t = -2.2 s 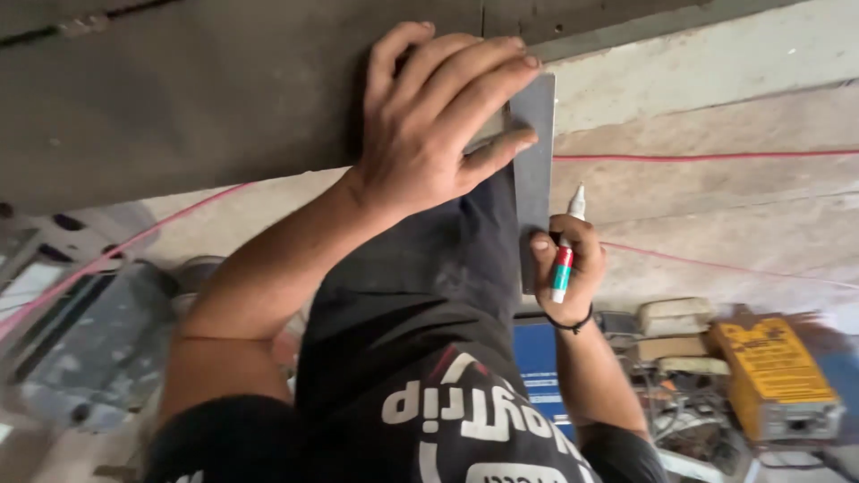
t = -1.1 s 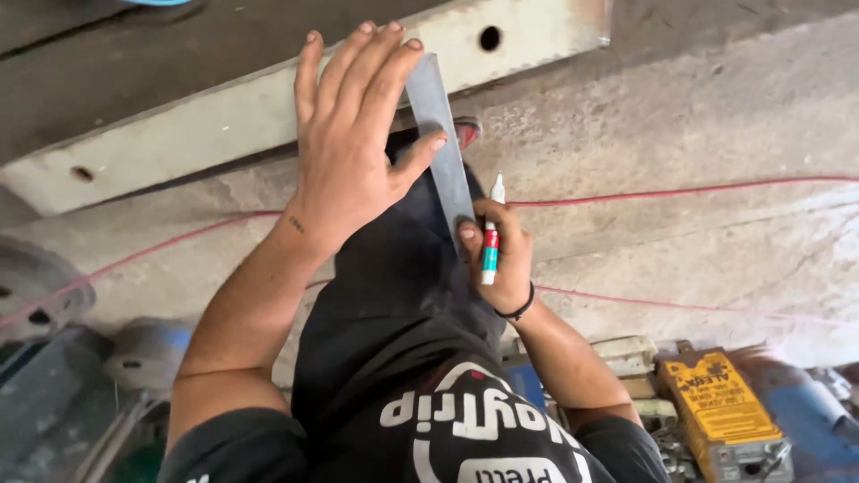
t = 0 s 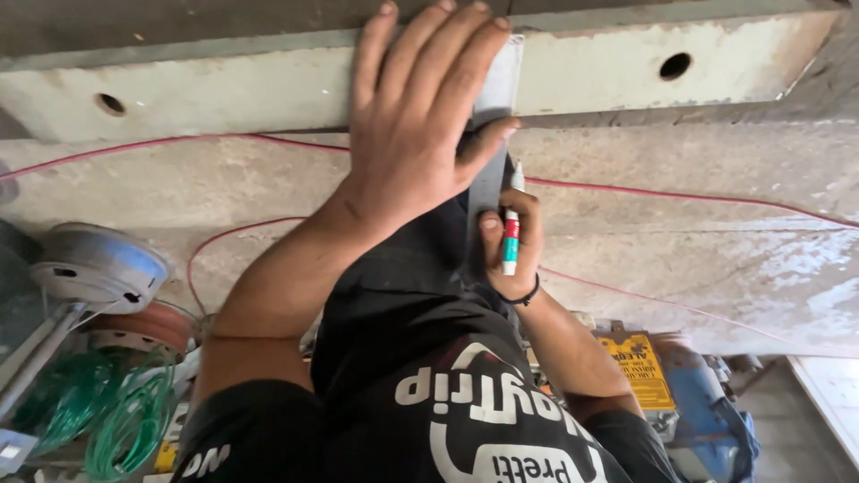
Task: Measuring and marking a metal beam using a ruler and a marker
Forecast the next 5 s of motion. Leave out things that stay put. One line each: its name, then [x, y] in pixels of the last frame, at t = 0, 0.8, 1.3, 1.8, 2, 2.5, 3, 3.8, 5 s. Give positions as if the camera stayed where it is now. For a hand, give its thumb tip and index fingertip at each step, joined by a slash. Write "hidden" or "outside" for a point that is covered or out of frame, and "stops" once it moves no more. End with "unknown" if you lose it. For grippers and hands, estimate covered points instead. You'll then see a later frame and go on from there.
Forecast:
steel ruler: [489, 158] [491, 157] [489, 157] [484, 155] [482, 155] [477, 152] [476, 152] stops
white marker with red and green label: [513, 223] [515, 218] [516, 218] [667, 227] [699, 158] [683, 105] [658, 107] [643, 96] [625, 94]
left hand: [526, 118]/[499, 27] [501, 101]/[496, 26] [498, 102]/[494, 25] [494, 106]/[494, 24] [490, 105]/[498, 20] [487, 107]/[486, 25] [488, 109]/[486, 19] [484, 102]/[485, 22] [482, 98]/[480, 20]
right hand: [492, 219]/[500, 202] [492, 216]/[502, 199] [493, 214]/[501, 200] [641, 240]/[643, 189] [628, 141]/[664, 106] [608, 99]/[657, 66] [568, 118]/[614, 69] [557, 99]/[600, 61] [547, 96]/[590, 55]

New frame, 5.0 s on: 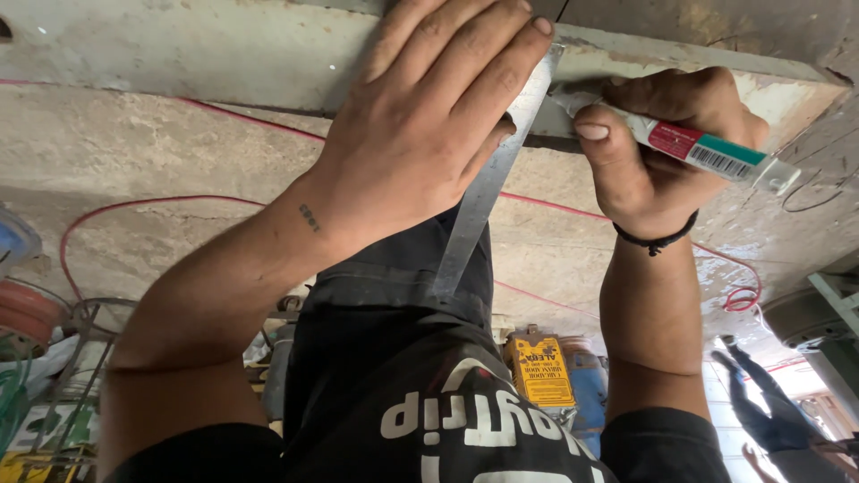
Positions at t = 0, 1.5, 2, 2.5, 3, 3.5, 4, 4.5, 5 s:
steel ruler: [493, 172] [497, 184] [485, 197] [700, 196] [696, 197] [743, 215] [782, 202] [793, 189] [801, 187]
white marker with red and green label: [671, 140] [691, 225] [489, 282] [641, 287] [643, 279] [753, 288] outside outside outside
left hand: [510, 114]/[542, 29] [509, 116]/[546, 33] [548, 158]/[548, 64] [767, 162]/outside [791, 159]/[852, 91] [783, 156]/[855, 86] [837, 155]/outside [843, 142]/outside [853, 144]/outside
right hand: [592, 126]/[633, 91] [675, 216]/[631, 197] [482, 281]/[465, 261] [636, 275]/[619, 256] [639, 270]/[620, 254] [760, 301]/[738, 245] outside outside outside

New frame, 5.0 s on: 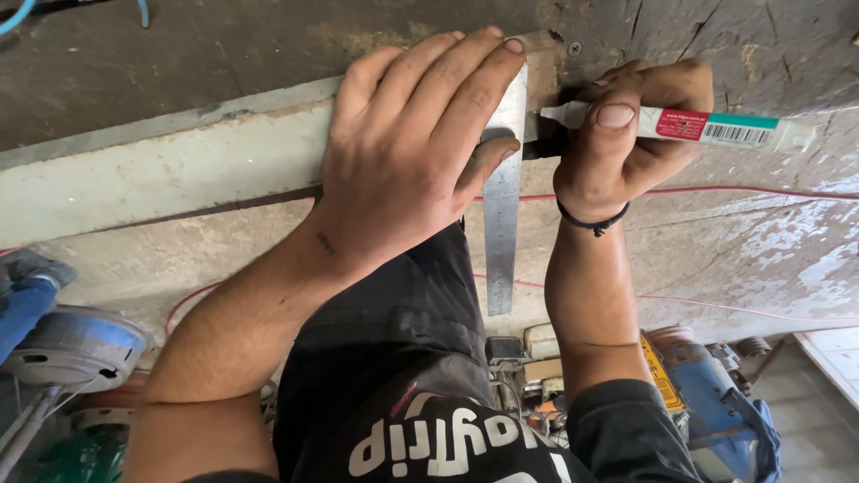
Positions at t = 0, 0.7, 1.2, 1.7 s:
right hand: [620, 105]/[613, 106] [605, 106]/[593, 108] [606, 106]/[596, 95] [605, 103]/[595, 94]

